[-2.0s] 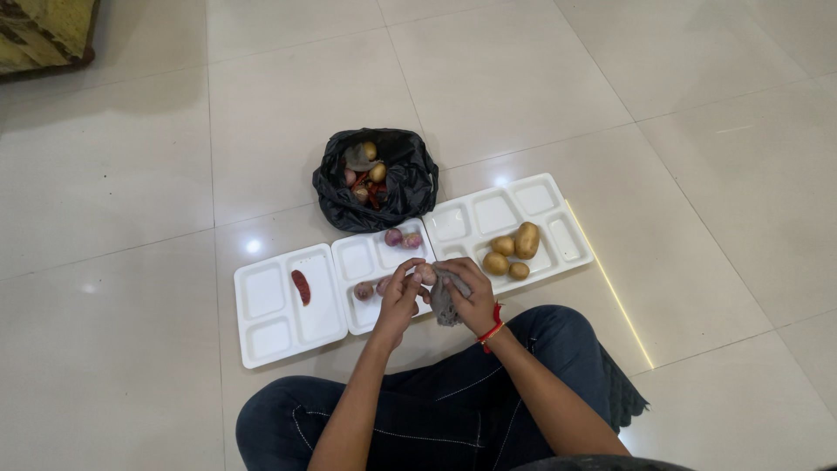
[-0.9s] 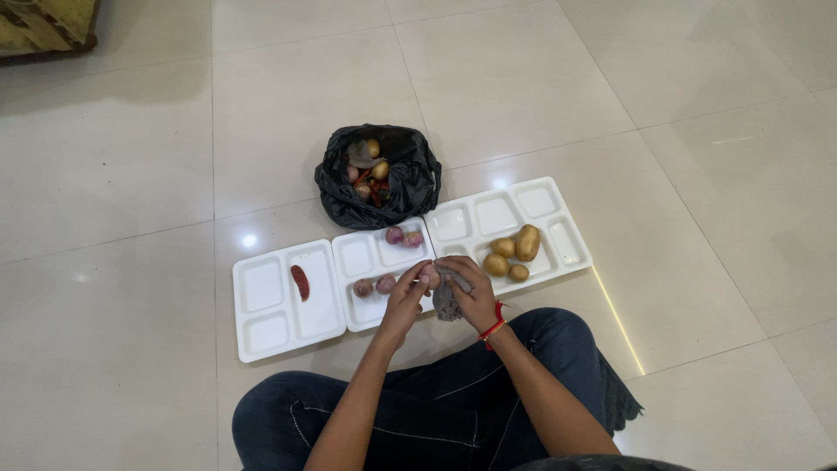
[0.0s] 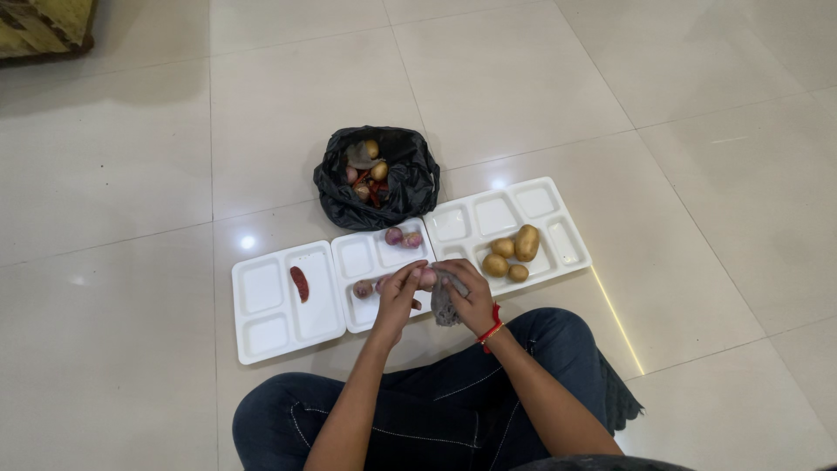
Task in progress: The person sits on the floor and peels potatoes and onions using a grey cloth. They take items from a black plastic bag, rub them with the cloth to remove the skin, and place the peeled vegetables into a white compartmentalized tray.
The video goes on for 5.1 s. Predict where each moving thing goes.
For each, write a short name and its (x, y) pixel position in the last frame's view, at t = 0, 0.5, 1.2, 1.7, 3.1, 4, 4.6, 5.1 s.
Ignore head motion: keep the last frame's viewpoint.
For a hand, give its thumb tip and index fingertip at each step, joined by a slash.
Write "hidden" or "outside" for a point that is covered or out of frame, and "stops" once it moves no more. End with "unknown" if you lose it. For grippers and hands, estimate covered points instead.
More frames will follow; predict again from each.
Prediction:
grey cloth: (445, 300) (441, 299) (441, 297) (447, 298) (445, 298) (398, 303) (455, 293) (450, 271)
small red onion: (426, 277) (418, 275) (421, 280) (425, 283) (428, 277) (321, 277) (402, 249) (390, 259)
left hand: (418, 271)/(428, 264) (420, 269)/(423, 262) (432, 290)/(414, 251) (427, 293)/(425, 257) (423, 270)/(435, 269) (332, 275)/(324, 270) (400, 268)/(403, 245) (376, 197)/(366, 192)
right hand: (446, 281)/(436, 266) (441, 285)/(431, 270) (443, 288)/(431, 272) (448, 288)/(431, 268) (443, 282)/(435, 264) (403, 284)/(398, 269) (455, 275)/(450, 261) (448, 263)/(449, 243)

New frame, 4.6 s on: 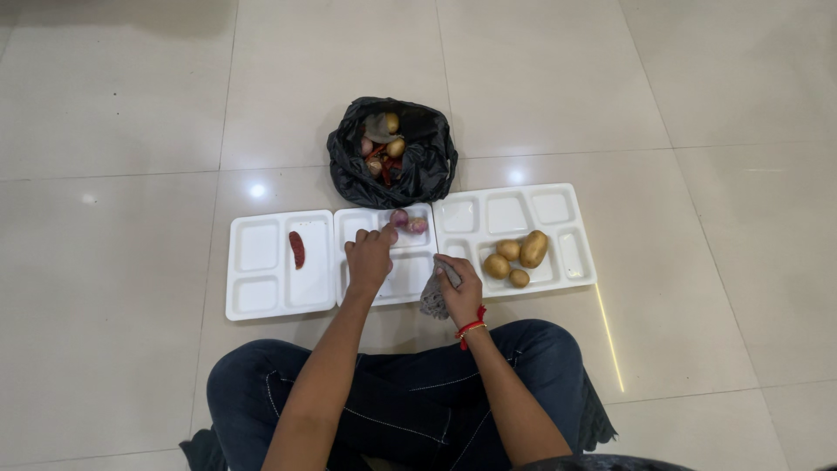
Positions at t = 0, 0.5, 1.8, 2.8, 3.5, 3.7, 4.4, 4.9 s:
grey cloth: (435, 289) (435, 266) (411, 279) (426, 287) (429, 287) (425, 287) (425, 299) (422, 295)
small red onion: (388, 235) (374, 245) stops
small yellow potato: (395, 147) (395, 147) (394, 261) (405, 278) (405, 280) (404, 278) (404, 288) (400, 286)
left hand: (385, 251)/(392, 229) (374, 174)/(365, 167) (402, 272)/(397, 245) (414, 281)/(408, 259) (413, 282)/(408, 258) (411, 281)/(407, 259) (407, 288)/(408, 264) (404, 274)/(412, 261)
right hand: (439, 270)/(437, 255) (435, 258)/(440, 237) (419, 285)/(398, 262) (423, 278)/(417, 264) (424, 277)/(421, 259) (423, 277)/(419, 258) (422, 275)/(418, 260) (421, 279)/(415, 264)

